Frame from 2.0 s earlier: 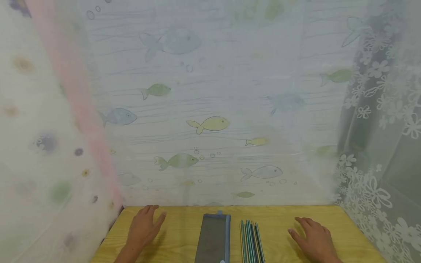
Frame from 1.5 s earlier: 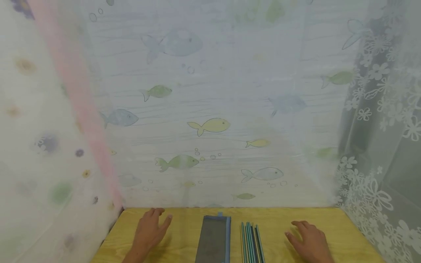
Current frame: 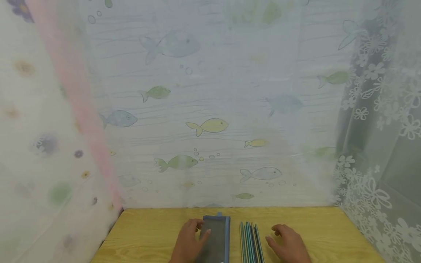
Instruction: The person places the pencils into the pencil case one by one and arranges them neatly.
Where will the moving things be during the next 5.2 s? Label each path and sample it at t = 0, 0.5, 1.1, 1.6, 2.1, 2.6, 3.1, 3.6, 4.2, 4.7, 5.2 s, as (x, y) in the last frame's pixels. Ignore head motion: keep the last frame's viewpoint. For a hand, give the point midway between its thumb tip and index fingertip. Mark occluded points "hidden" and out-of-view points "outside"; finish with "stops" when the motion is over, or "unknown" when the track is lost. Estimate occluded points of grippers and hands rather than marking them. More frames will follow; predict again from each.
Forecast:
light teal pencil: (261, 244) (261, 244) (261, 244) (261, 245) (262, 245) (263, 246) (265, 245) (256, 242) (243, 241) (235, 240) (232, 241)
left hand: (205, 226) (219, 235) (230, 239) (228, 238) (225, 237) stops
right hand: (266, 233) (261, 238) (258, 242) (259, 242) (261, 242) (262, 243) (261, 241) (255, 240) (243, 239) (236, 236) (229, 237)

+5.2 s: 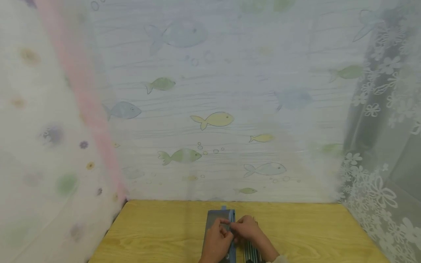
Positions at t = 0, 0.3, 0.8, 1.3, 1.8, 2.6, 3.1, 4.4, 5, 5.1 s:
black pencil: (260, 241) (260, 241) (260, 241) (260, 241) (260, 241) (261, 242) (264, 242) (246, 237) (237, 234) (236, 234)
right hand: (231, 230) (231, 231) (234, 229) (253, 228) (262, 238) (260, 237) (260, 238) (246, 234) (236, 229) (235, 228)

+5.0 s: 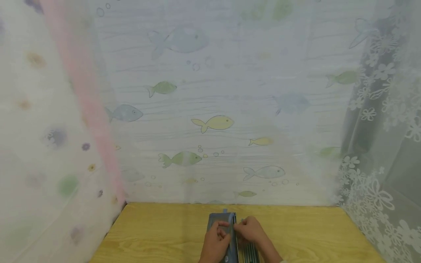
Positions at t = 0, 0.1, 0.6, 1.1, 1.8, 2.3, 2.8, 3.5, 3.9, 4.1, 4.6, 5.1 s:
yellow pencil: (257, 242) (257, 242) (257, 242) (257, 242) (257, 242) (257, 242) (256, 241) (261, 241) (261, 240) (260, 239) (255, 239) (246, 239)
right hand: (236, 231) (235, 231) (230, 229) (233, 228) (252, 231) (257, 237) (258, 240) (260, 240) (260, 239) (260, 239) (255, 237) (248, 236)

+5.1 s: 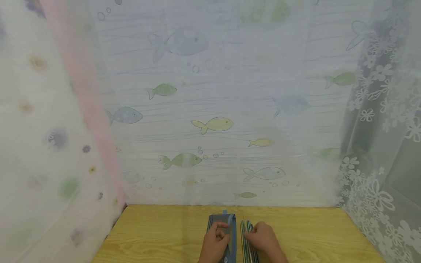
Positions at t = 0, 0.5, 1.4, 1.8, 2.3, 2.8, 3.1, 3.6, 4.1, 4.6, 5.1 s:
yellow pencil: (247, 240) (240, 240) (234, 239) (232, 239) hidden hidden hidden hidden hidden hidden hidden
right hand: (248, 238) (240, 238) (233, 237) (231, 235) (235, 235) (246, 237) (250, 237) (255, 242) (257, 244) stops

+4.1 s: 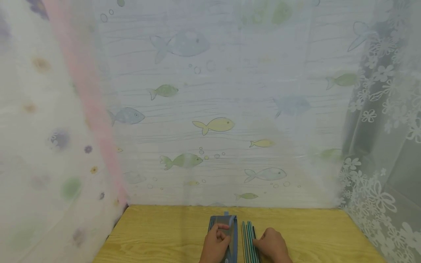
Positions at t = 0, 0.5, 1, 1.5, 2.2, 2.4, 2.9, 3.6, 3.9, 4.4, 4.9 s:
dark navy pencil: (257, 245) (259, 246) (259, 246) (262, 247) (254, 244) (250, 243) (242, 242) (236, 239) (234, 239) hidden hidden
right hand: (258, 245) (258, 244) (259, 244) (259, 245) (255, 242) (252, 241) (243, 240) (237, 235) (235, 233) (235, 234) (245, 238)

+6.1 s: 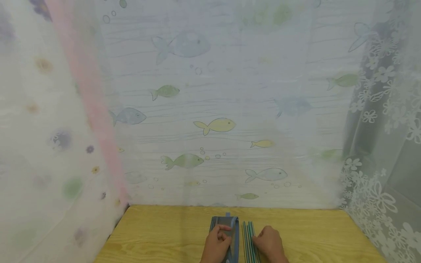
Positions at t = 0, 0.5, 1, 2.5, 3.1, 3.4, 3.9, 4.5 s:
teal pencil: (255, 244) (259, 244) (259, 243) (236, 241) (234, 241) (233, 241) hidden hidden
right hand: (257, 241) (257, 242) (257, 241) (236, 238) (234, 237) (232, 237) (235, 238) (244, 238)

